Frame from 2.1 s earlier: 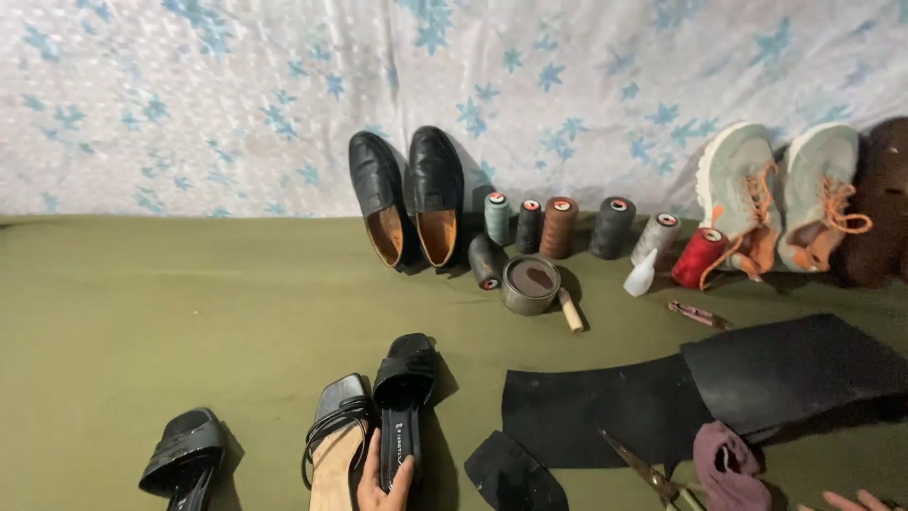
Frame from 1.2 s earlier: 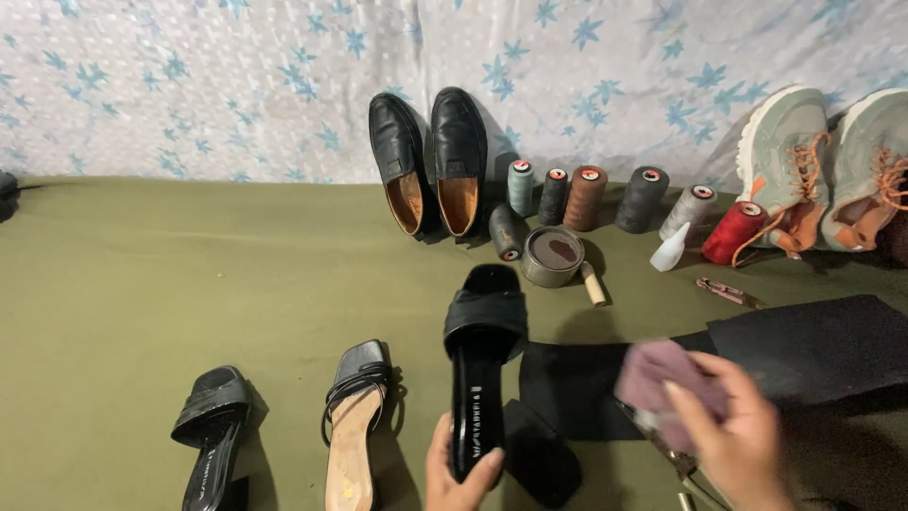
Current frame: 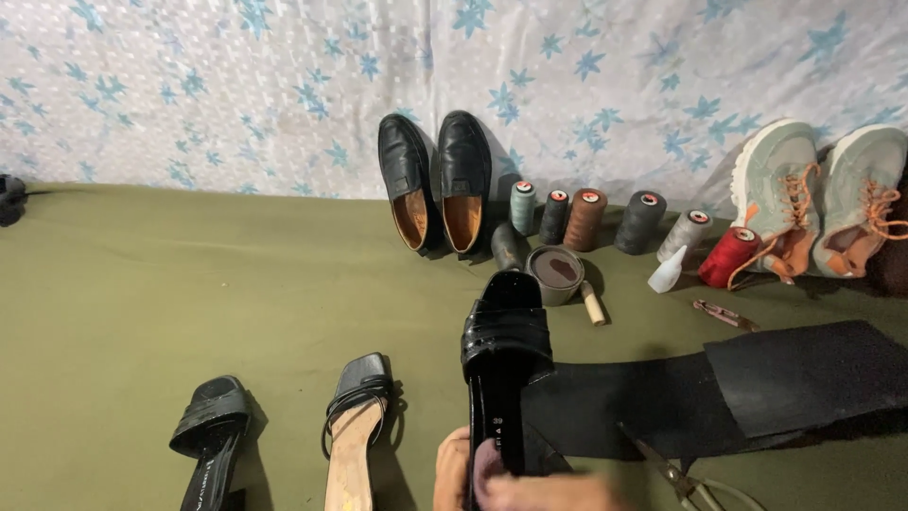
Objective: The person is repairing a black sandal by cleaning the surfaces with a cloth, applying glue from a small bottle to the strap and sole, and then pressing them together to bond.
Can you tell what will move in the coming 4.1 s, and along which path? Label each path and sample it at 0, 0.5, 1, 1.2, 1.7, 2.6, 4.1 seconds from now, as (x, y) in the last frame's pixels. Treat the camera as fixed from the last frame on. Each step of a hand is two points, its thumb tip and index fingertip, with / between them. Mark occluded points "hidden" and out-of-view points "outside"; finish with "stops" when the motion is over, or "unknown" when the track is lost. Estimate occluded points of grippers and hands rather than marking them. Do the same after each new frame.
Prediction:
black heeled sandal with wide strap: (504, 372) (550, 416) (535, 393) (522, 380) (506, 367) (535, 387) (497, 393)
purple and grey cloth: (488, 468) (566, 319) (568, 296) (641, 265) (547, 409) (598, 354) (526, 376)
left hand: (478, 442)/(486, 433) (500, 485)/outside (495, 474)/(502, 477) (481, 482)/(482, 454) (428, 455)/(467, 438) (465, 449)/(522, 435) (543, 452)/(555, 420)
right hand: (488, 464)/(497, 438) (562, 359)/(541, 303) (571, 301)/(557, 273) (625, 266)/(608, 271) (538, 414)/(517, 389) (556, 400)/(562, 320) (523, 444)/(517, 392)

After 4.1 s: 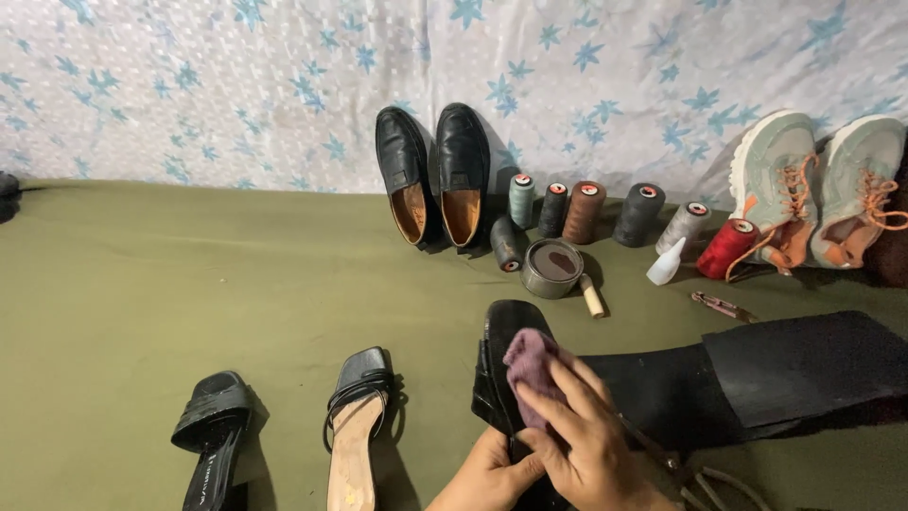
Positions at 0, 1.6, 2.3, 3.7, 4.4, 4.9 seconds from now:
black heeled sandal with wide strap: (502, 386) (537, 404) (517, 415) (504, 446) (515, 463) outside
purple and grey cloth: (532, 369) (568, 378) (574, 396) (660, 476) (660, 476) hidden
black cut rubber sole piece: (570, 476) (570, 476) (570, 476) (590, 406) (553, 410) (530, 408)
left hand: (549, 444)/(560, 412) (584, 480)/(581, 446) (552, 475)/(547, 465) (533, 492)/(524, 449) (561, 499)/(555, 435) (534, 470)/(572, 483)
right hand: (530, 437)/(523, 385) (544, 402)/(558, 375) (571, 404)/(568, 393) (605, 459)/(576, 396) (568, 489)/(559, 414) (586, 436)/(569, 395)

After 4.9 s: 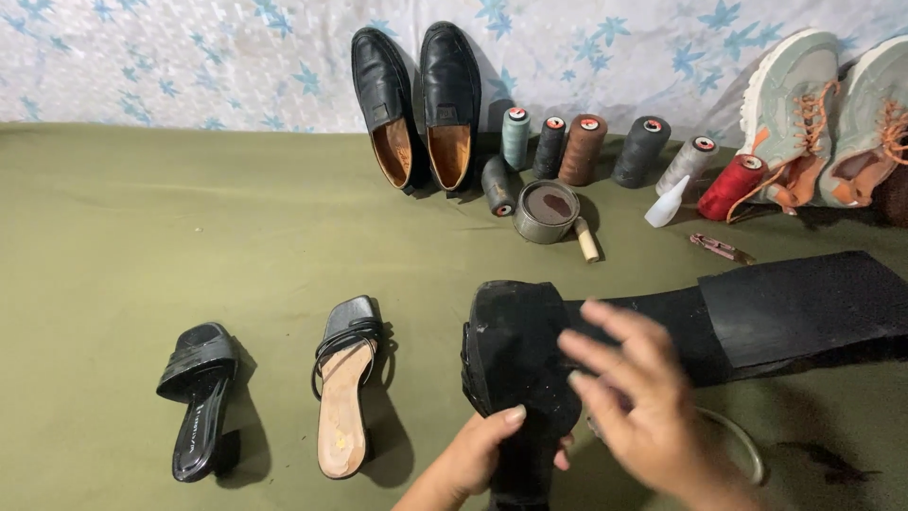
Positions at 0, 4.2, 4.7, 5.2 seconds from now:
black heeled sandal with wide strap: (522, 457) (508, 409) (541, 429) (539, 428)
black cut rubber sole piece: (522, 355) (549, 381) (553, 315) (548, 311)
left hand: (525, 414)/(563, 425) outside/(568, 476) (544, 365)/(569, 350) (548, 362)/(579, 355)
right hand: (579, 381)/(564, 341) (540, 438)/(577, 363) (578, 302)/(561, 282) (573, 292)/(554, 281)

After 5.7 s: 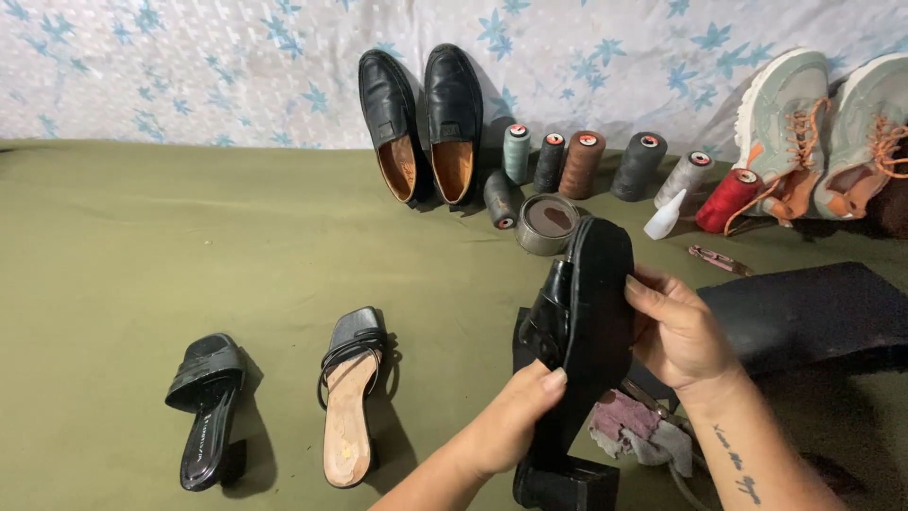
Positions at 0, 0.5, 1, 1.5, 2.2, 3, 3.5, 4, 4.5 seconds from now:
black heeled sandal with wide strap: (546, 348) (555, 351) (538, 349) (539, 361) (533, 356) (487, 333) (520, 390) (525, 408) (537, 385)
black cut rubber sole piece: (599, 309) (607, 316) (592, 324) (597, 341) (588, 340) (510, 305) (569, 367) (583, 407) (583, 380)
left hand: (564, 374)/(599, 384) (575, 381)/(600, 394) (590, 393)/(565, 416) (590, 406)/(560, 427) (586, 403)/(579, 414) (495, 357)/(471, 360) (557, 426)/(545, 425) (565, 460)/(586, 404) (575, 442)/(588, 440)
right hand: (625, 284)/(600, 266) (629, 293)/(606, 272) (623, 301)/(593, 272) (615, 304)/(593, 283) (601, 303)/(581, 285) (569, 390)/(566, 367) (556, 416)/(603, 343) (595, 372)/(590, 324) (612, 323)/(605, 302)

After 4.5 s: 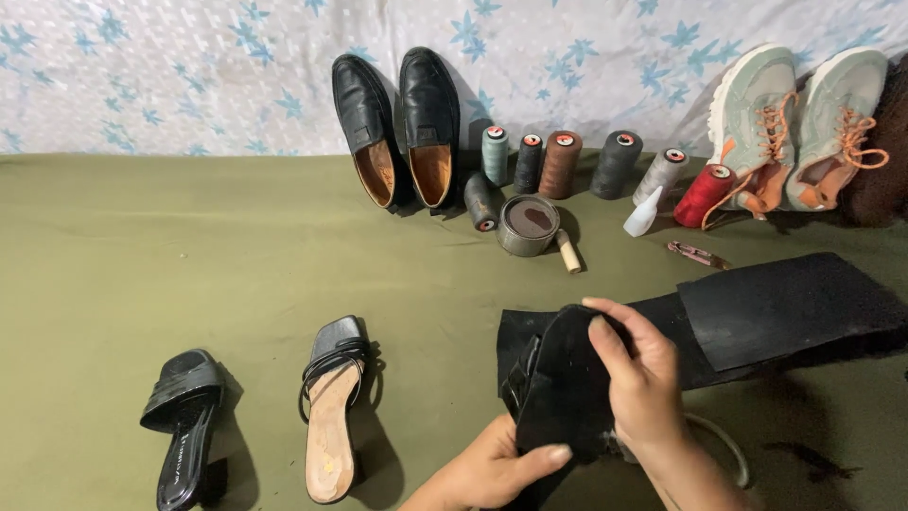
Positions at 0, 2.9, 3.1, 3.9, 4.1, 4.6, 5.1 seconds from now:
black heeled sandal with wide strap: (519, 390) hidden hidden (460, 339) (478, 344) (448, 369) (448, 369)
black cut rubber sole piece: (565, 383) (552, 307) (542, 326) (606, 338) (589, 353) (563, 360) (548, 365)
right hand: (591, 324)/(585, 303) (546, 355)/(545, 317) (547, 373)/(550, 324) (632, 312)/(633, 302) (598, 329)/(590, 313) (649, 400)/(643, 385) (605, 379)/(602, 376)

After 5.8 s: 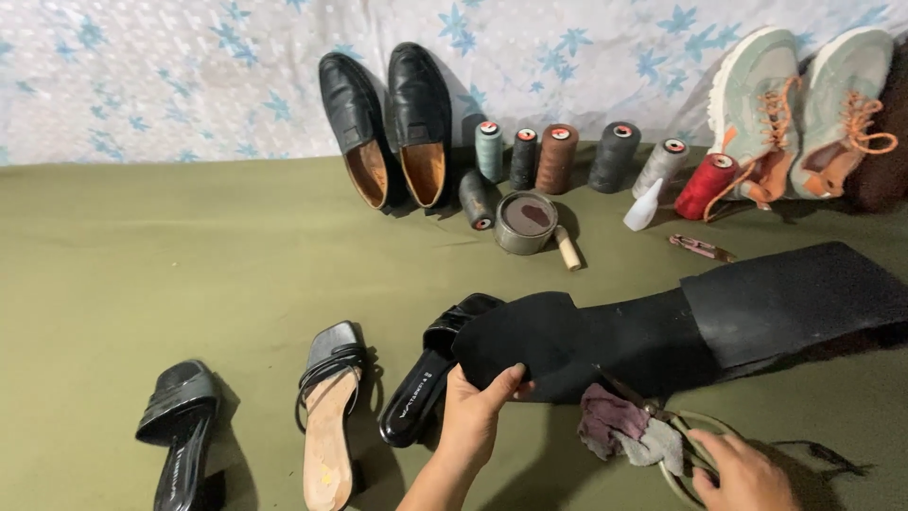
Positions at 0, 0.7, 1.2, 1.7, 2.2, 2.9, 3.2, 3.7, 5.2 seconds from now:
black heeled sandal with wide strap: (430, 369) (430, 369) (430, 369) (430, 369) (430, 369) (430, 369) (430, 369) (430, 369) (548, 398)
purple and grey cloth: (624, 427) (624, 427) (624, 427) (624, 427) (505, 353) (522, 451) (572, 500) (592, 497) (592, 497)
black cut rubber sole piece: (519, 338) (503, 330) (490, 337) (508, 368) (531, 432) (511, 418) (482, 430) (600, 424) (579, 370)
large metal scissors: (678, 429) (672, 436) (667, 441) (705, 433) (726, 450) stops
left hand: (520, 367)/(515, 351) (494, 354)/(495, 335) (463, 347)/(473, 343) (482, 358)/(486, 364) (496, 380)/(517, 360) (471, 381)/(504, 371) (439, 382)/(456, 394) (487, 439)/(462, 404) (572, 445)/(552, 382)

